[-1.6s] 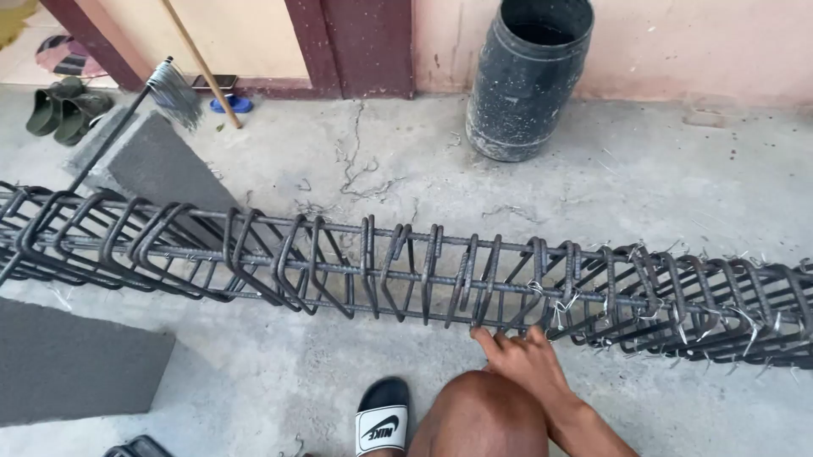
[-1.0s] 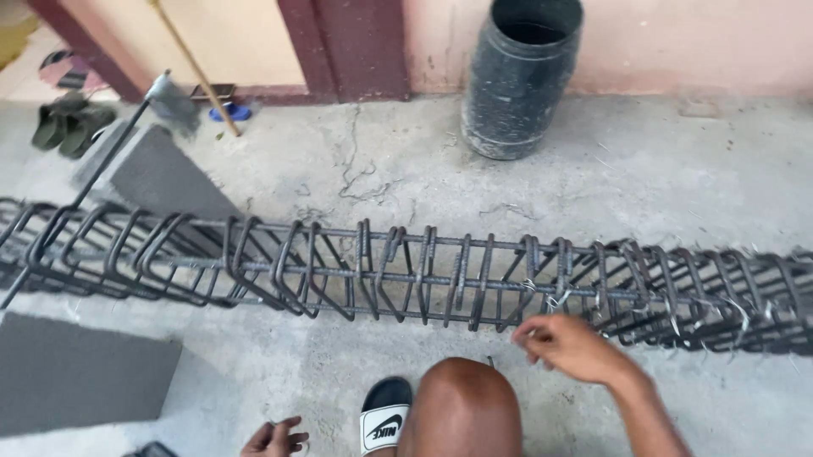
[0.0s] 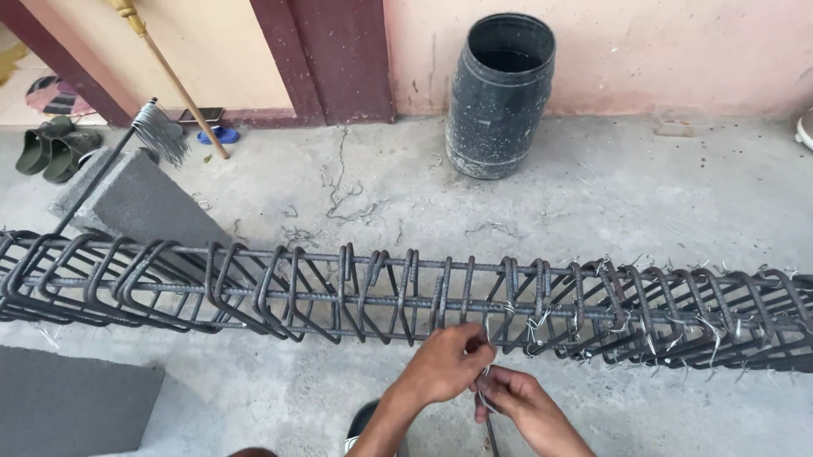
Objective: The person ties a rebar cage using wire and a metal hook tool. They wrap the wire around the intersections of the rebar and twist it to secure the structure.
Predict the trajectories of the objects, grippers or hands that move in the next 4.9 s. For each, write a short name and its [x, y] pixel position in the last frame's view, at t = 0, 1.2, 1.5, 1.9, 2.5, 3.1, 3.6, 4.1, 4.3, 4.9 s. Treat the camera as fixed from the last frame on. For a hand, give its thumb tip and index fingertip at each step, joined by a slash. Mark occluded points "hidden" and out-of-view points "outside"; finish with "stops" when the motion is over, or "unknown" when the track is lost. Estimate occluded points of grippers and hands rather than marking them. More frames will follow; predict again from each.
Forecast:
piece of silver tie wire: [485, 368] [462, 398] [457, 405] [455, 385] [453, 357] [453, 350] [452, 347] [452, 343] [453, 344] [457, 338]
left hand: [485, 352]/[482, 362] [479, 362]/[478, 377] [474, 345]/[473, 368] [484, 335]/[485, 357] [450, 291]/[445, 301] [476, 294]/[467, 312] [474, 297]/[462, 299] [496, 287]/[481, 290] [489, 283]/[479, 286] [479, 288]/[483, 287]
right hand: [483, 386]/[469, 394] [469, 424]/[462, 414] [459, 407]/[445, 410] [475, 388]/[463, 408] [451, 376]/[436, 381] [458, 342]/[442, 346] [450, 339]/[440, 337] [459, 332]/[455, 321] [457, 336]/[452, 318] [465, 332]/[456, 327]

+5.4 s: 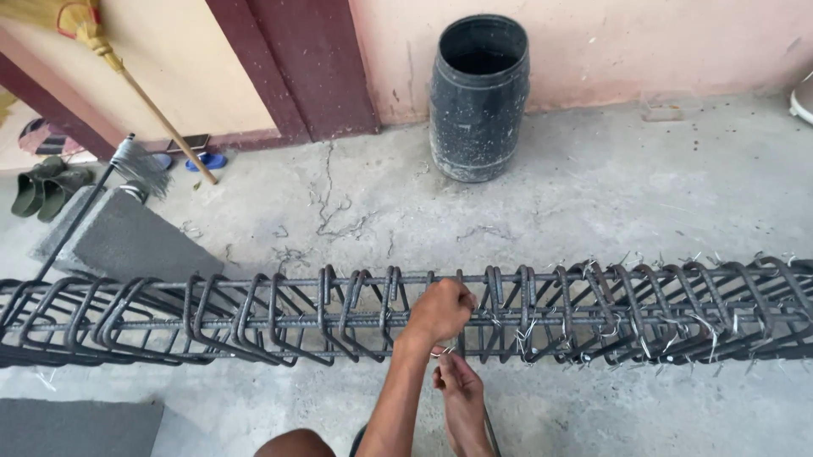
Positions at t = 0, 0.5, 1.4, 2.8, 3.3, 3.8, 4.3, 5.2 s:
piece of silver tie wire: [445, 349] [454, 340] [459, 340] [475, 318] [466, 322] [460, 332] [466, 316] [456, 325]
left hand: [465, 304]/[465, 306] [474, 304]/[477, 309] [466, 308]/[473, 304] [479, 329]/[476, 321] [456, 324]/[467, 316] [453, 319]/[465, 314] [459, 312]/[465, 291] [442, 344]/[454, 311]
right hand: [441, 360]/[430, 353] [448, 354]/[435, 346] [452, 358]/[446, 342] [469, 353]/[482, 324] [465, 367]/[460, 351] [450, 346]/[437, 353] [457, 344]/[475, 325] [457, 343]/[467, 315]

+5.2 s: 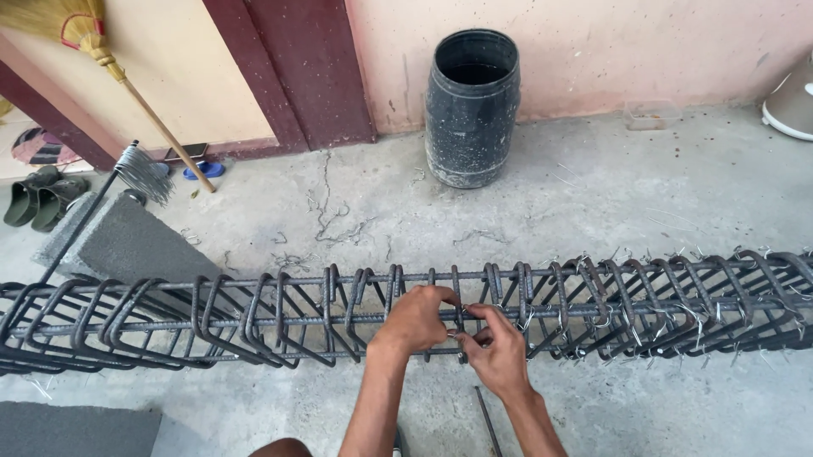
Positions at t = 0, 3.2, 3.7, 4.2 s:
metal hook tool: [490, 429] hidden hidden [476, 390]
piece of silver tie wire: [459, 320] [473, 304] stops
left hand: [445, 337]/[456, 306] [477, 312]/[472, 304] [463, 315]/[471, 299] [456, 323]/[476, 300]

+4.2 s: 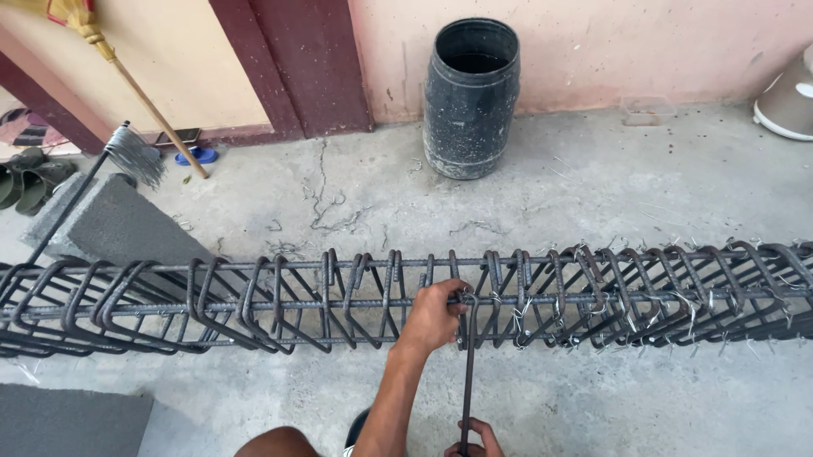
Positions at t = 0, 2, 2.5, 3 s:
metal hook tool: [469, 383] hidden hidden [485, 385]

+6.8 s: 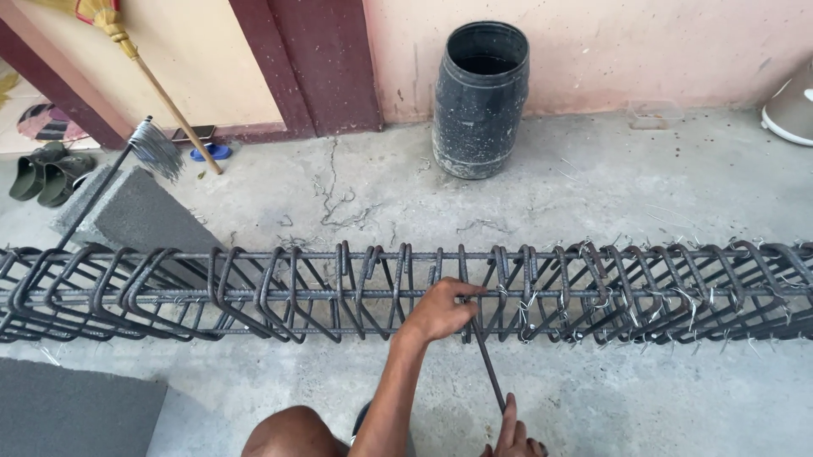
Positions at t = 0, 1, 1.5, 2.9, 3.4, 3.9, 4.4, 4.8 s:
metal hook tool: [493, 378] [524, 358] [529, 346] [479, 384] [473, 378] [472, 355] [484, 370] [482, 378]
left hand: [468, 313]/[483, 295] [456, 303]/[456, 294] [449, 302]/[458, 291] [465, 288]/[455, 279] [468, 288]/[465, 284] [468, 287]/[462, 273] [458, 277]/[454, 281] [458, 307]/[456, 314]
right hand: [489, 448]/[513, 397] [560, 398]/[548, 357] [583, 387]/[561, 346] [483, 440]/[469, 455] [470, 406]/[474, 385] [470, 368]/[474, 340] [482, 402]/[487, 369] [486, 432]/[491, 401]

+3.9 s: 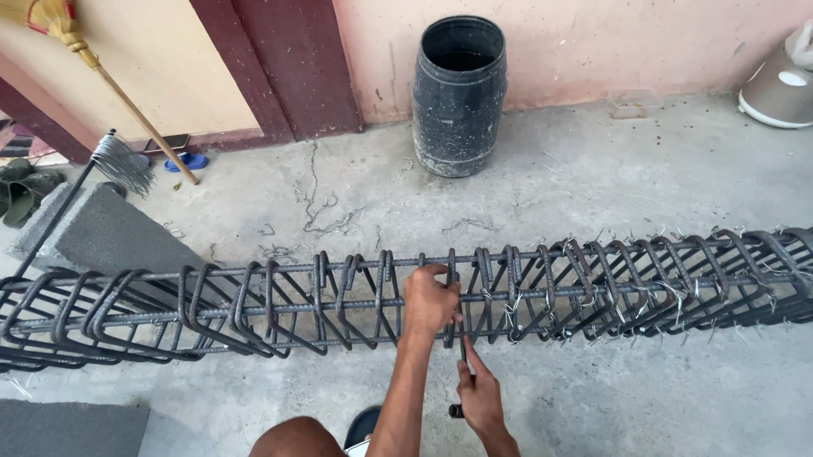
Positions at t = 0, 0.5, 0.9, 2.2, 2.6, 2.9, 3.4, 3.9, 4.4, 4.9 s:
metal hook tool: [464, 355] [476, 370] [476, 378] hidden hidden [480, 428] stops
left hand: [453, 289]/[447, 274] [443, 279]/[439, 283] [444, 310]/[443, 317] [455, 323]/[444, 315] [461, 318]/[442, 294] [460, 318]/[445, 296] [461, 322]/[446, 296] [453, 321]/[447, 295] stops
right hand: [462, 369]/[464, 339] [476, 402]/[480, 369] [481, 431]/[485, 400] unknown

